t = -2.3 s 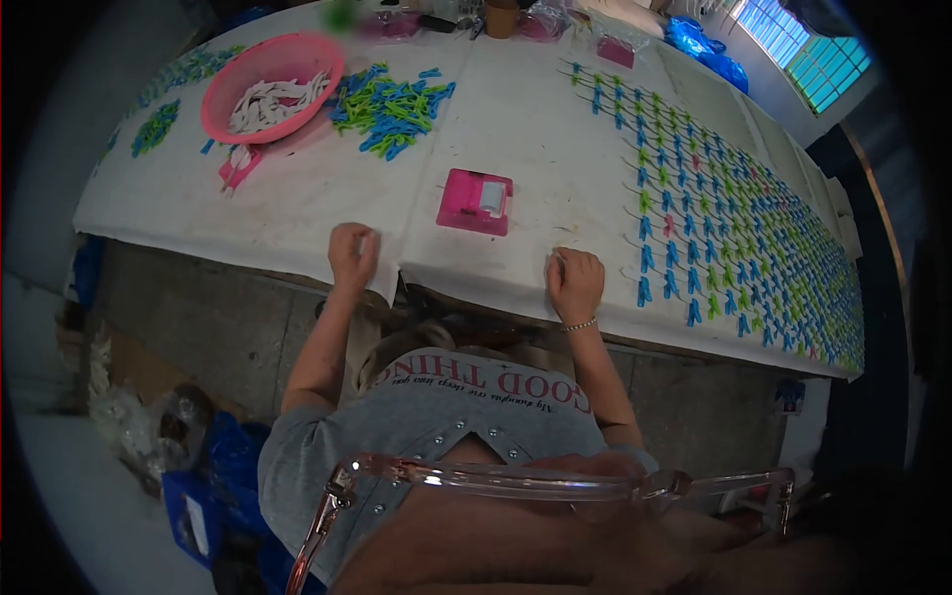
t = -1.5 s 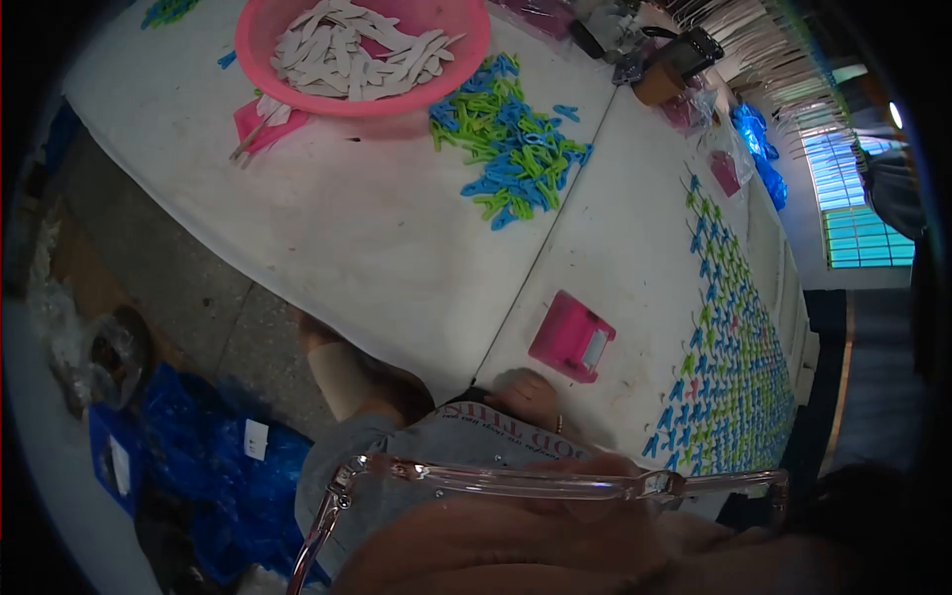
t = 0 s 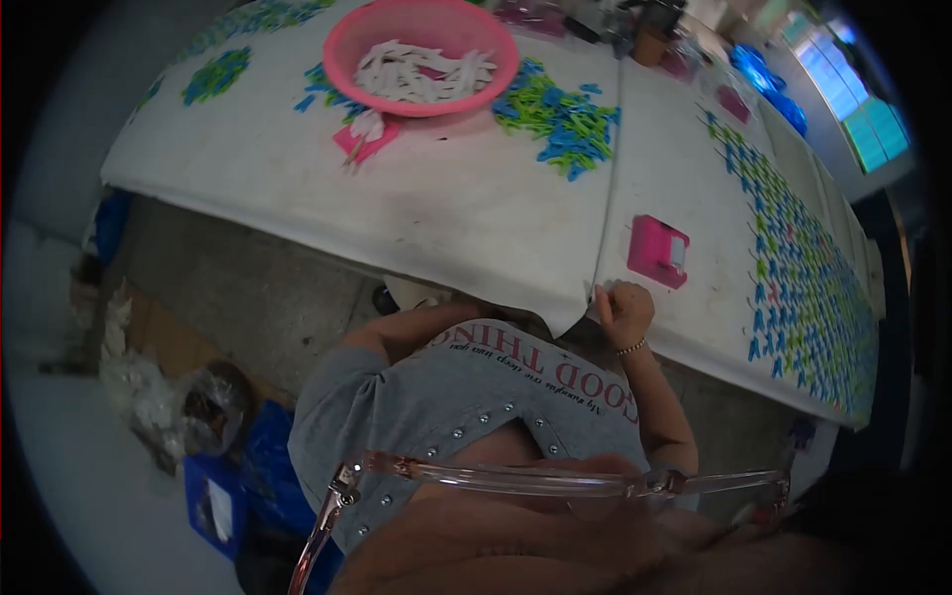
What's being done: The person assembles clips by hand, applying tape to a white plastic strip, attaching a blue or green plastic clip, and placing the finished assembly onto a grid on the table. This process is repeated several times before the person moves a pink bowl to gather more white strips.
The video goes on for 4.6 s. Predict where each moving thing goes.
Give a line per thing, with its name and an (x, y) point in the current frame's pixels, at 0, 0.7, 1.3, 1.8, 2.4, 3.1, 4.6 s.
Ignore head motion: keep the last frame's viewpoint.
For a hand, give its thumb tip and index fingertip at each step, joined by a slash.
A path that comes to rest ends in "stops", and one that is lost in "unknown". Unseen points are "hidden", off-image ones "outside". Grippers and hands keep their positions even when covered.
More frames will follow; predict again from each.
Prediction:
pink plastic bowl: (421, 57) (421, 57) (421, 57) (423, 54) (426, 38) (427, 23) (277, 78)
small pink tray with brush and wipes: (366, 135) (365, 135) (305, 140) stops
pile of white strips: (421, 73) (421, 73) (421, 73) (429, 72) (458, 98) (557, 102) (557, 102)
pile of blue and green clips: (558, 119) (558, 119) (558, 119) (558, 119) (558, 119) (558, 119) (556, 75)
left hand: (504, 330)/(508, 323) (364, 161)/(359, 150) (308, 160)/(303, 158) (385, 88)/(363, 97) (368, 100)/(362, 89) (339, 91)/(327, 72) (563, 108)/(580, 99)
right hand: (599, 290)/(615, 304) (599, 288)/(614, 306) (599, 289)/(611, 299) (597, 291)/(612, 302) (603, 288)/(615, 301) (597, 299)/(609, 303) (599, 285)/(600, 277)

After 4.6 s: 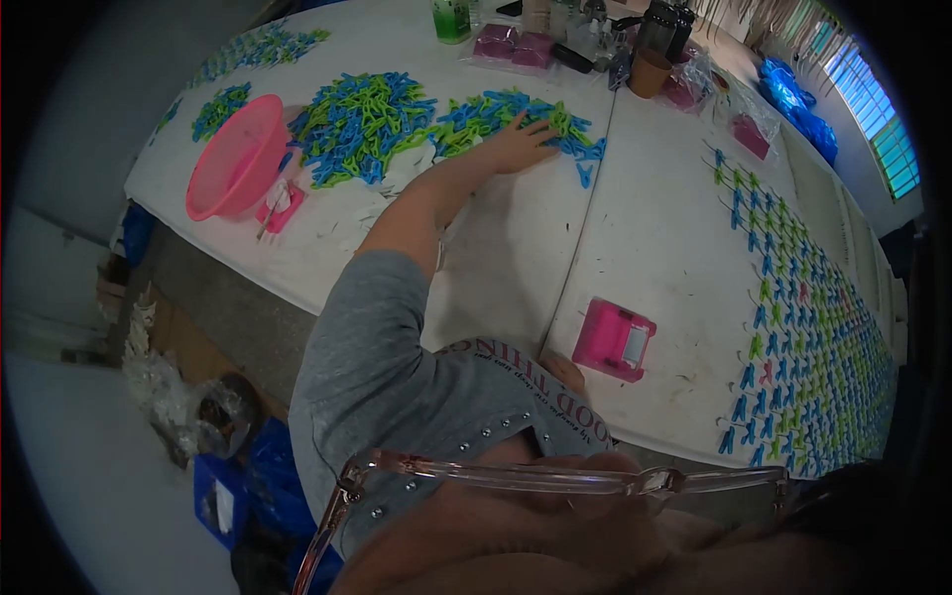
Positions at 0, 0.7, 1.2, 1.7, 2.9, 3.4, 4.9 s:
pile of blue and green clips: (521, 125) (505, 121) stops
small bunch of blue clips: hidden (438, 178) (461, 190) (474, 193) (441, 134) hidden hidden
left hand: (534, 160)/(555, 148) (443, 192)/(445, 175) (444, 222)/(452, 223) (462, 202)/(481, 187) (442, 119)/(443, 119) (463, 159)/(459, 136) (470, 156)/(473, 151)
right hand: (531, 380)/(535, 370) (521, 362)/(534, 370) stops

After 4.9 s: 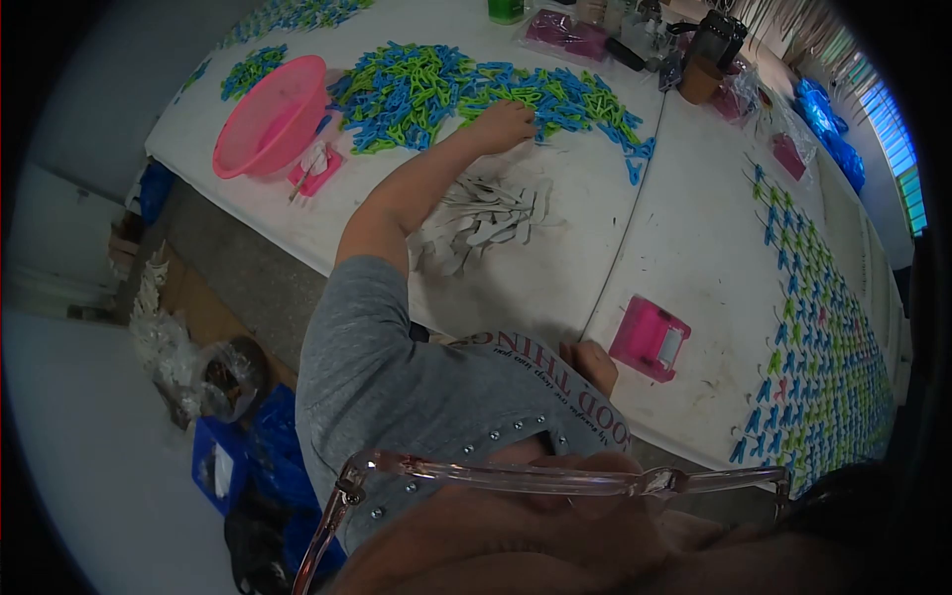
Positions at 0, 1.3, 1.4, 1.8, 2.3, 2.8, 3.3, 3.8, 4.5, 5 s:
pink roller dispenser: (650, 339) (650, 339) (650, 339) (650, 339) (650, 339) (650, 339) (650, 339) (652, 339) (626, 331) (548, 252)
pile of white strips: (483, 217) (483, 217) (483, 217) (483, 217) (496, 219) (569, 201) (542, 176) (543, 166) stops
left hand: (523, 138)/(527, 133) (543, 208)/(544, 199) (547, 199)/(547, 190) (424, 140)/(408, 112) (463, 265)/(439, 198) (564, 271)/(571, 210) (577, 211)/(601, 198) (598, 264)/(613, 246) (538, 234)/(543, 222) (504, 176)/(502, 169)
right hand: (565, 346)/(574, 356) (562, 349)/(572, 357) (562, 350)/(572, 358) (562, 350)/(571, 358) (558, 351)/(569, 357) (562, 352)/(572, 360) (618, 387)/(633, 386) (644, 375)/(696, 319) (623, 360)/(663, 301) (555, 286)/(581, 222)

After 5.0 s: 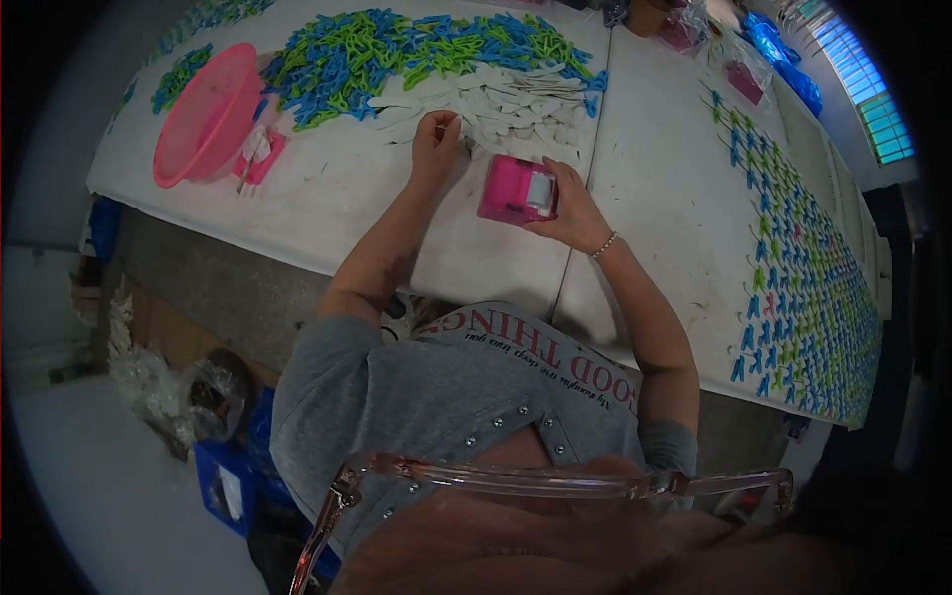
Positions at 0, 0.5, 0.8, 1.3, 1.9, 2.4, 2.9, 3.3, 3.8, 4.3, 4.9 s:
white plastic strip: hidden hidden hidden hidden (499, 111) (540, 154) (530, 169) (556, 181) (566, 164) (533, 174) (565, 185)
left hand: (459, 124)/(455, 117) (433, 118)/(433, 113) (420, 97)/(422, 89) (489, 85)/(492, 81) (479, 110)/(487, 100) (524, 142)/(532, 135) (508, 161)/(511, 155) (530, 181)/(526, 177) (551, 185)/(546, 177) (516, 171)/(524, 152) (542, 188)/(545, 172)
right hand: (530, 226)/(547, 158) (528, 220)/(562, 145) (528, 222)/(560, 146) (531, 221)/(555, 148) (540, 197)/(560, 143) (558, 172)/(559, 162) (547, 179)/(544, 170) (579, 191)/(574, 173) (559, 183)/(567, 150) (541, 186)/(541, 161) (587, 199)/(585, 174)

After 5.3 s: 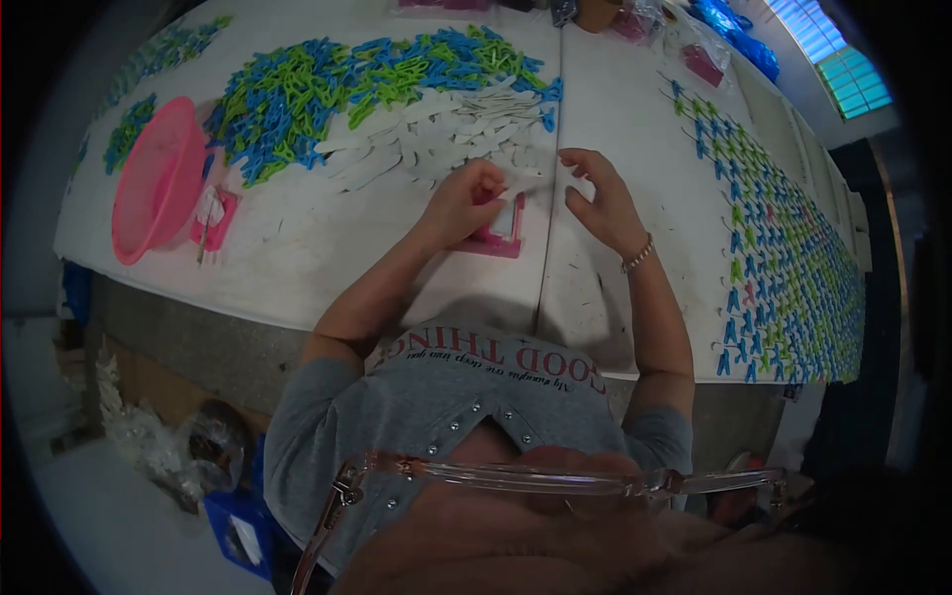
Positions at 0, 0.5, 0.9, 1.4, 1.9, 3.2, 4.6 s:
white plastic strip: (525, 181) (485, 171) (476, 176) (480, 176) (487, 180) (651, 77) (647, 76)
blue plastic clip: hidden hidden (573, 124) (518, 190) (508, 191) (657, 84) (654, 85)
left hand: (502, 209)/(500, 189) (477, 192)/(467, 167) (470, 191)/(467, 165) (477, 197)/(470, 168) (480, 205)/(475, 173) (433, 158)/(427, 150) (434, 159)/(427, 150)
right hand: (570, 190)/(565, 156) (540, 116)/(541, 107) (552, 122)/(562, 117) (537, 212)/(543, 184) (525, 209)/(531, 182) (658, 85)/(649, 83) (624, 101)/(637, 98)

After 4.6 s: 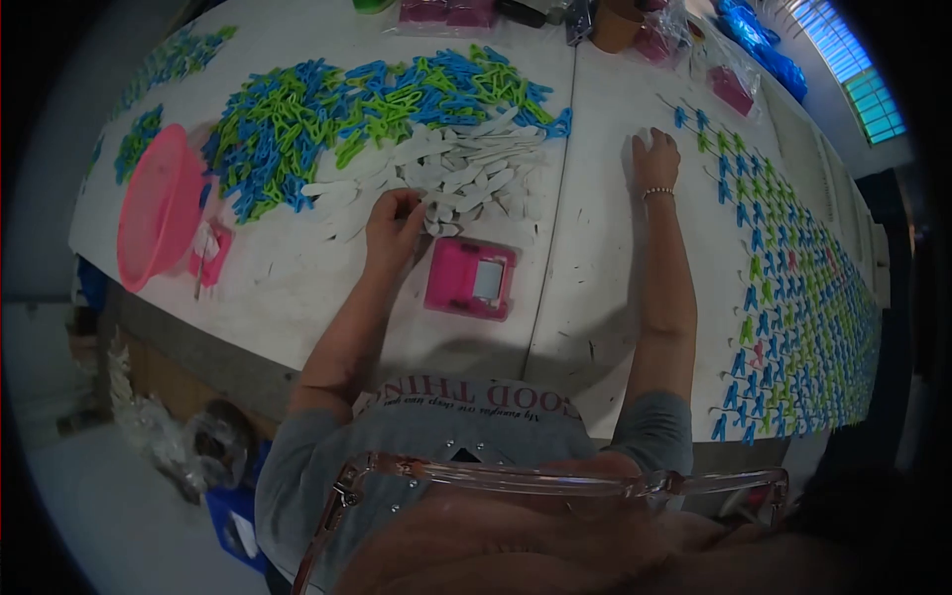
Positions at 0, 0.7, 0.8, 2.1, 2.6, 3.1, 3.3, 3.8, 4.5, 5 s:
white plastic strip: hidden (392, 197) (388, 195) (501, 290) (486, 283) (476, 284) (492, 287) (522, 284) (451, 218) (443, 218)
left hand: (421, 209)/(414, 198) (403, 198)/(394, 186) (401, 197)/(390, 182) (477, 291)/(474, 285) (477, 294)/(471, 276) (449, 290)/(449, 274) (468, 291)/(467, 277) (501, 287)/(503, 269) (449, 239)/(436, 212) (440, 232)/(433, 206)
right hand: (642, 136)/(658, 132) (531, 124)/(522, 118) (531, 136)/(531, 132) (533, 300)/(521, 283) (490, 288)/(498, 259) (498, 294)/(495, 272) (516, 299)/(514, 277) (546, 303)/(541, 281) (551, 136)/(545, 126) (553, 153)/(560, 132)

